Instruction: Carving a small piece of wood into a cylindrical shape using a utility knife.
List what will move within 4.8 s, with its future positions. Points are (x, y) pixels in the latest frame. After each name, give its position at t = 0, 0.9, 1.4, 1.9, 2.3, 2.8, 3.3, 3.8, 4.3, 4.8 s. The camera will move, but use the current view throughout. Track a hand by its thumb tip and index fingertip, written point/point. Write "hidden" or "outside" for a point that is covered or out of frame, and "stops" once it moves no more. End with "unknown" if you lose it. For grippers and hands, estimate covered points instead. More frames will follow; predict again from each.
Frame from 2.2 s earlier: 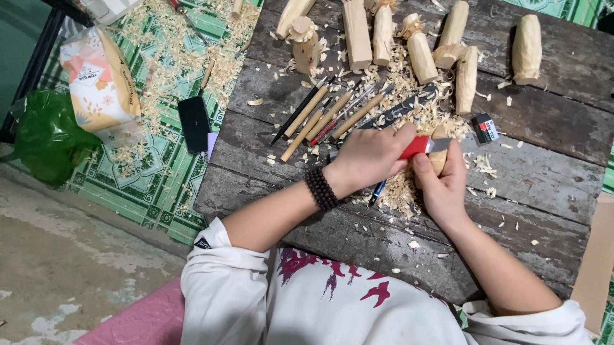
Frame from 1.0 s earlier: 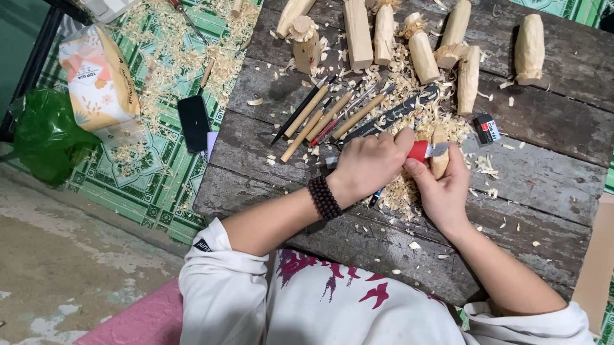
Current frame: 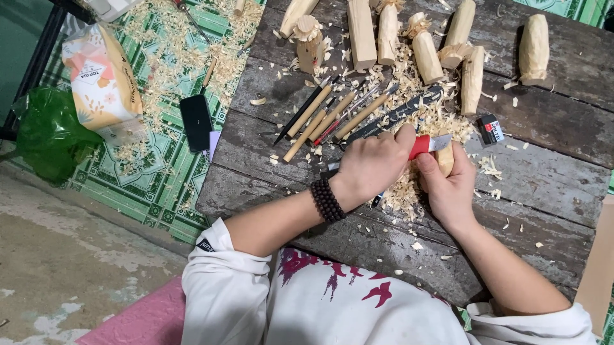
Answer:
red utility knife: (413, 148) (415, 165) (414, 165) (416, 159) (416, 154) (420, 144) (403, 149) (409, 163) (414, 158) (416, 153)
left hand: (406, 157)/(399, 148) (416, 179)/(404, 161) (413, 181)/(399, 163) (406, 172)/(400, 154) (406, 158)/(403, 152) (405, 148)/(406, 145) (403, 161)/(398, 145) (406, 174)/(401, 157) (405, 171)/(400, 155) (407, 158)/(403, 152)
right hand: (422, 152)/(429, 157) (422, 174)/(430, 152) (420, 168)/(435, 145) (424, 160)/(438, 146) (425, 158)/(436, 150) (438, 150)/(438, 163) (425, 158)/(428, 145) (418, 165)/(432, 136) (425, 164)/(437, 148) (426, 158)/(435, 147)

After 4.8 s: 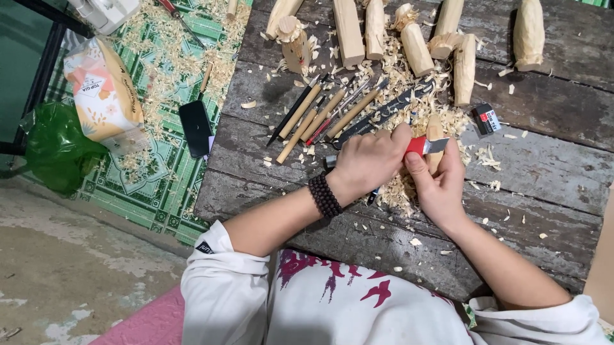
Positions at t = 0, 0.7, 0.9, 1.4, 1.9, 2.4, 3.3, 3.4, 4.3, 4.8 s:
red utility knife: (409, 149) (405, 157) (404, 156) (406, 156) (407, 152) (397, 158) (390, 154) (388, 153) (404, 167) (421, 191)
small tapered wood carving: (435, 144) (436, 150) (438, 151) (440, 149) (439, 148) (434, 151) (430, 148) (428, 147) (452, 151) (455, 167)
left hand: (400, 154)/(396, 148) (398, 172)/(393, 154) (394, 172)/(391, 152) (396, 172)/(392, 152) (391, 143)/(394, 152) (401, 170)/(396, 163) (415, 151)/(400, 160) (413, 148)/(397, 161) (430, 180)/(425, 165) (441, 218)/(434, 179)
right hand: (420, 153)/(429, 141) (409, 161)/(428, 134) (407, 163)/(428, 136) (408, 157)/(424, 139) (418, 157)/(431, 145) (408, 170)/(427, 139) (423, 166)/(421, 137) (420, 163)/(417, 132) (470, 141)/(440, 140) (482, 139)/(440, 158)

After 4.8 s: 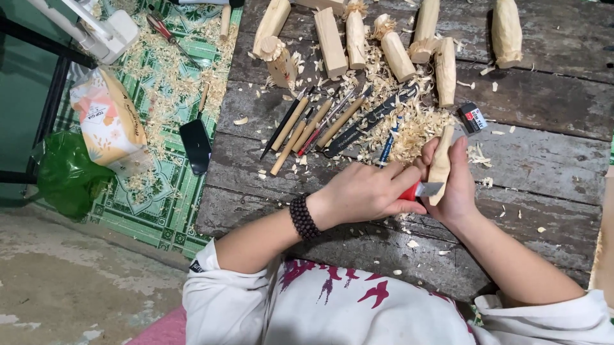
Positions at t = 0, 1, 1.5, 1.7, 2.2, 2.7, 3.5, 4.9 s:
red utility knife: (406, 192) (408, 201) (410, 201) (410, 201) (412, 210) (413, 205) (412, 199) (407, 190)
small tapered wood carving: (441, 166) (443, 177) (440, 178) (444, 177) (443, 191) (447, 184) (453, 179) (441, 176)
left hand: (425, 218)/(418, 179) (425, 215)/(426, 187) (427, 219)/(425, 174) (430, 218)/(423, 178) (428, 230)/(431, 191) (433, 222)/(428, 188) (433, 210)/(428, 186) (425, 200)/(434, 177)
right hand: (464, 137)/(426, 158) (463, 138)/(432, 167) (457, 139)/(429, 159) (466, 140)/(438, 158) (445, 149)/(434, 167) (460, 139)/(439, 160) (482, 138)/(455, 156) (456, 129)/(438, 153)

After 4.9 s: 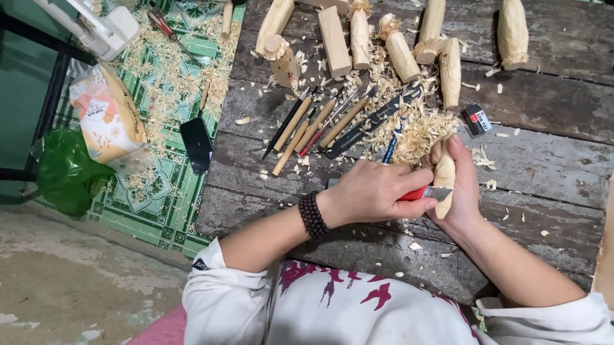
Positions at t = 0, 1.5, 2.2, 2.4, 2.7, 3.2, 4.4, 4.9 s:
red utility knife: (410, 193) (413, 199) (411, 201) (412, 204) (415, 204) (416, 203) (388, 162) (374, 143)
small tapered wood carving: (444, 178) (447, 181) (445, 185) (447, 184) (449, 183) (446, 184) (448, 148) (423, 137)
left hand: (429, 202)/(437, 180) (432, 211)/(431, 184) (426, 205)/(441, 188) (428, 210)/(440, 190) (431, 214)/(423, 193) (433, 215)/(427, 192) (419, 175)/(413, 162) (399, 150)/(385, 124)
right hand: (460, 131)/(441, 155) (466, 139)/(442, 160) (452, 141)/(437, 164) (454, 140)/(435, 165) (464, 139)/(443, 163) (459, 140)/(439, 162) (480, 141)/(465, 140) (426, 155)/(422, 128)

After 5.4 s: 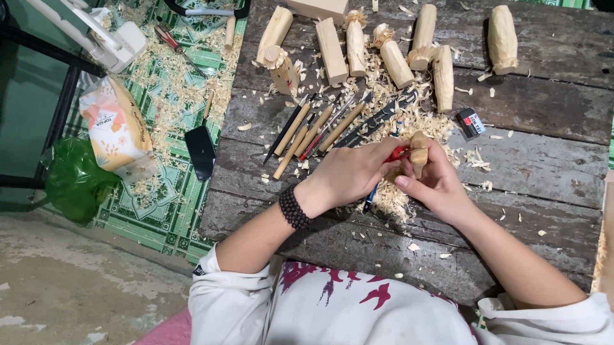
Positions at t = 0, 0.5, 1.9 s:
left hand: (397, 162)/(401, 152) (397, 163)/(393, 163) (401, 172)/(395, 145)
right hand: (394, 179)/(401, 140) (400, 167)/(399, 145) (409, 158)/(410, 141)

